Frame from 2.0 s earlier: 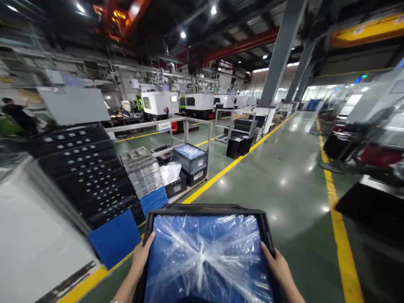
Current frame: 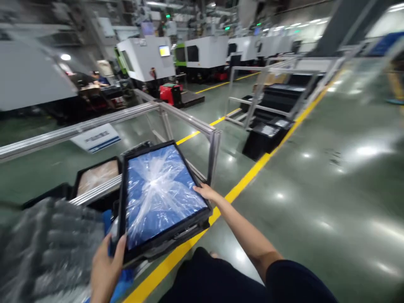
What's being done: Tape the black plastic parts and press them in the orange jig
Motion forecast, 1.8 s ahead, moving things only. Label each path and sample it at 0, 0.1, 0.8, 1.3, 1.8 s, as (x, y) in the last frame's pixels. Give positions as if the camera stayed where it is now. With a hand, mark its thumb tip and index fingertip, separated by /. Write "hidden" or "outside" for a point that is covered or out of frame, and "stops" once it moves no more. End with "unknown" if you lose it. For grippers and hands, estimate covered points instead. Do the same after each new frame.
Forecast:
black crate with plastic-wrapped blue contents: (159, 192) (160, 189) (162, 161) (159, 159) (161, 167)
left hand: (129, 239)/(123, 237) (126, 237)/(123, 239) (144, 193)/(144, 193) (142, 189)/(144, 187) (144, 199)/(145, 198)
right hand: (193, 186)/(194, 187) (191, 184)/(191, 187) (187, 157)/(187, 156) (187, 175)/(185, 175) (190, 184)/(189, 183)

